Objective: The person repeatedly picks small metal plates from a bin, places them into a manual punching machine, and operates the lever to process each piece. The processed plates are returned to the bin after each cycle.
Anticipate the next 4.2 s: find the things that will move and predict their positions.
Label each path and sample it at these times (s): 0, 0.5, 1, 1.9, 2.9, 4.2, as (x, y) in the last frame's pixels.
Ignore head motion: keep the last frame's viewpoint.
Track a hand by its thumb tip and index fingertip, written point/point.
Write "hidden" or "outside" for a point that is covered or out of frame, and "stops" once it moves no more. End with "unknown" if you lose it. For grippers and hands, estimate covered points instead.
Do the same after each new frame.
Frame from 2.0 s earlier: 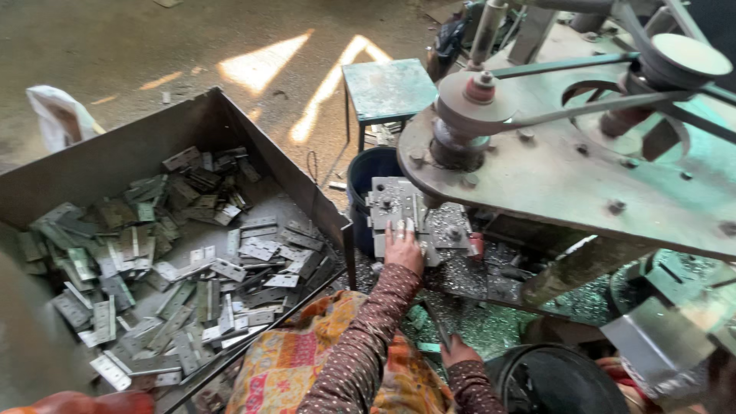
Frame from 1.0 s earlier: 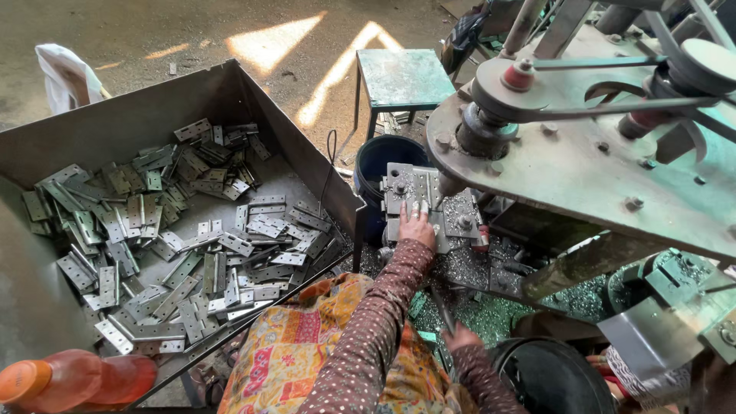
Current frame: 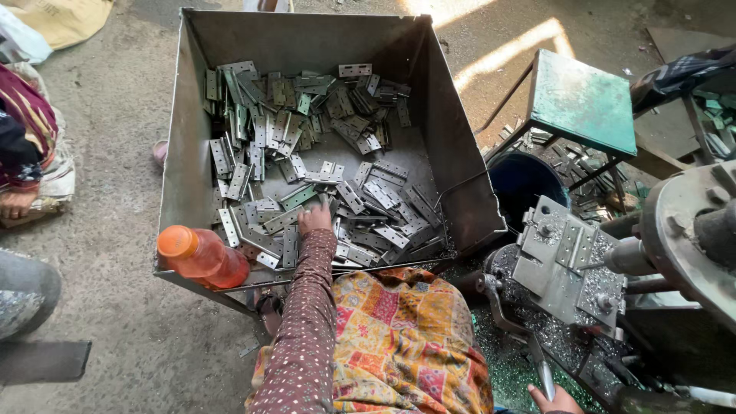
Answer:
metal machine lever: (537, 356) (531, 351) (530, 353) (522, 355) (522, 356) (518, 363)
steel hinge plate: (321, 205) (462, 232) (554, 291) (568, 266) (567, 249) (574, 242)
left hand: (321, 213)/(322, 195) (449, 232)/(454, 212) (552, 328)/(543, 294) (563, 288)/(558, 275) (554, 279)/(549, 276) (557, 276)/(554, 271)
right hand: (520, 379)/(541, 390) (521, 375)/(538, 382) (522, 380)/(537, 389) (517, 380)/(526, 385) stops

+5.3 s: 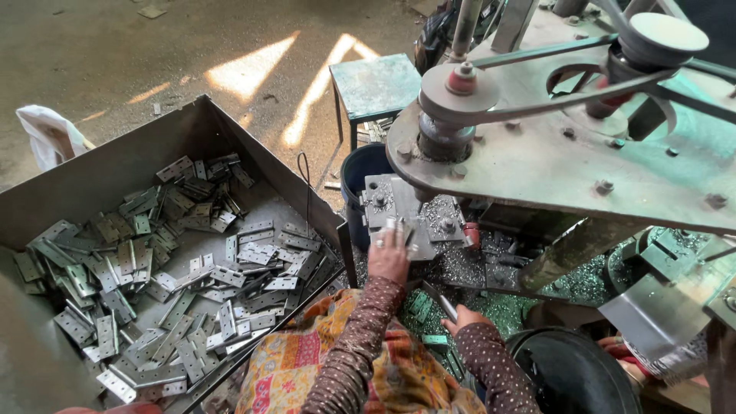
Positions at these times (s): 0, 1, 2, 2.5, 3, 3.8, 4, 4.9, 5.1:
steel hinge plate: (401, 231) (409, 227) (408, 215) (407, 201) (408, 203) (413, 194) stops
left hand: (406, 248)/(404, 224) (413, 246)/(408, 233) (412, 240)/(409, 236) (412, 243)/(410, 242) (416, 248)/(413, 248) (235, 311)/(227, 303) (233, 309)/(226, 302) (247, 322)/(238, 307) (245, 321)/(238, 309)
right hand: (443, 321)/(458, 321) (443, 329)/(455, 328) (442, 336)/(453, 333) (442, 338)/(453, 334) (438, 334)/(455, 330) (452, 320)/(471, 319) (454, 320)/(472, 322) (455, 318)/(472, 317) (456, 318)/(475, 316)

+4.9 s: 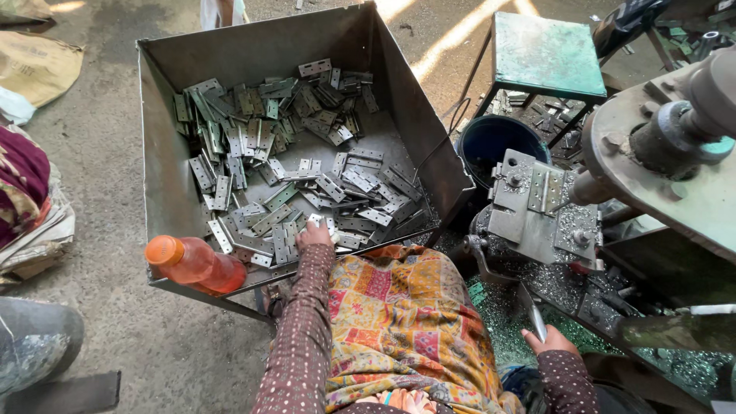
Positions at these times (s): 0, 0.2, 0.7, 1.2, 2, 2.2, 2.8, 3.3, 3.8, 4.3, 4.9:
metal machine lever: (530, 308) (530, 308) (528, 308) (516, 304) (521, 304) (520, 304) (513, 308) (514, 310) (511, 311) (522, 302) (525, 305)
steel hinge plate: (322, 225) (322, 226) (316, 231) (489, 213) (521, 232) (525, 225) (522, 214) (523, 201) (523, 189) (523, 218) (521, 220)
left hand: (325, 241)/(321, 225) (325, 240)/(323, 227) (310, 238)/(304, 222) (479, 214)/(476, 198) (514, 259)/(511, 250) (520, 250)/(515, 241) (518, 243)/(515, 238) (522, 228)/(517, 226) (520, 224)/(514, 227) (521, 249)/(516, 244) (534, 240)/(539, 233)
right hand: (523, 330)/(539, 336) (524, 330)/(543, 337) (520, 330)/(538, 334) (511, 329)/(529, 335) (513, 323)/(529, 331) (513, 325)/(529, 334) (506, 336)/(518, 343) (509, 336)/(520, 342) (503, 335)/(514, 341) (517, 327)/(531, 335) (520, 329)/(535, 337)

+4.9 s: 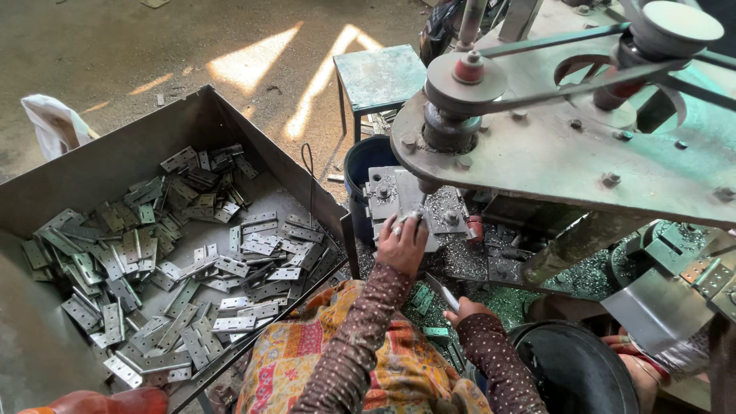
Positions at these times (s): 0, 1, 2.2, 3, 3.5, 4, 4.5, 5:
metal machine lever: (443, 292) (445, 304) (442, 309) (463, 293) (461, 286) (451, 294) (446, 296) (450, 302)
steel hinge plate: (409, 221) (414, 215) (411, 202) (411, 192) stops
steel hinge plate: (200, 340) (200, 340) (200, 340) (200, 340) (190, 346) (280, 247) (406, 236) (422, 246)
left hand: (420, 235)/(420, 228) (422, 235)/(413, 226) (413, 239)/(410, 241) (340, 277)/(326, 270) (210, 330)/(201, 332) (296, 268)/(293, 247) (434, 270)/(409, 243) (435, 269)/(421, 256)
right hand: (447, 316)/(462, 316) (447, 327)/(458, 325) (442, 335)/(453, 334) (454, 316)/(473, 313) (460, 312)/(480, 304) (452, 318)/(469, 313) (446, 321)/(464, 314) (447, 324)/(465, 321)

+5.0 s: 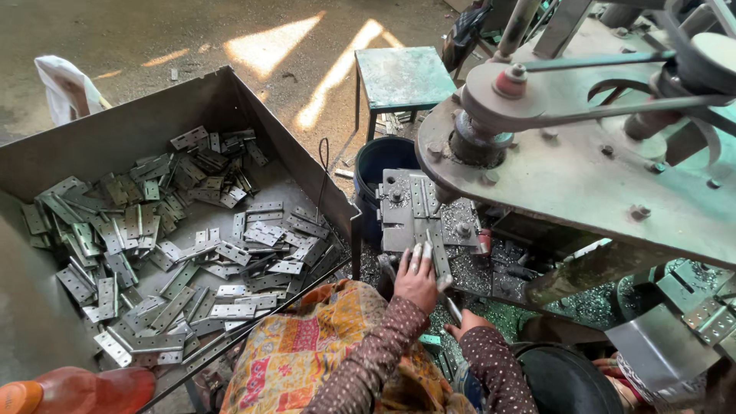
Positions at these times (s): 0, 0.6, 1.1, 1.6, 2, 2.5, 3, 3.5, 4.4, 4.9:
steel hinge plate: (431, 248) (425, 230) (423, 217) (423, 208) (418, 196) (438, 261) (402, 233) (428, 247) (423, 224) (422, 211)
left hand: (439, 272)/(425, 257) (426, 244)/(422, 235) (423, 238)/(421, 237) (425, 238)/(421, 236) (424, 228)/(422, 229) (433, 280)/(430, 263) (425, 241)/(426, 226) (434, 279)/(416, 253) (433, 243)/(421, 222) (426, 233)/(422, 223)

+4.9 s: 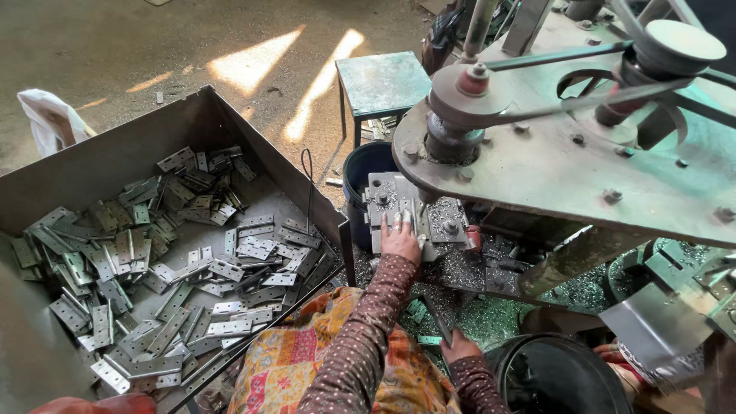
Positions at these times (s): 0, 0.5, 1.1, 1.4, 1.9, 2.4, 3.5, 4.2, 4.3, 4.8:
metal machine lever: (438, 320) (438, 321) (440, 318) (444, 292) (442, 282) (444, 279) (448, 269) (452, 273) stops
steel hinge plate: (411, 216) (407, 208) (408, 201) (418, 187) stops
steel hinge plate: hidden hidden hidden hidden (167, 348) (167, 348) hidden (162, 337) stops
left hand: (416, 237)/(412, 228) (412, 236)/(407, 238) (414, 238)/(408, 240) (382, 313)/(381, 298) (310, 315)/(318, 309) (321, 313)/(324, 307) (226, 322)/(177, 314) (216, 332)/(174, 328) (213, 335)/(176, 327) (210, 343)/(180, 337)
right hand: (441, 338)/(453, 338) (441, 342)/(454, 338) (440, 335)/(451, 330) (454, 315)/(465, 310) (450, 300)/(469, 303) (458, 304)/(479, 306) (464, 294)/(480, 292) (463, 297)/(479, 289) (462, 298)/(478, 291) (460, 298)/(475, 294)

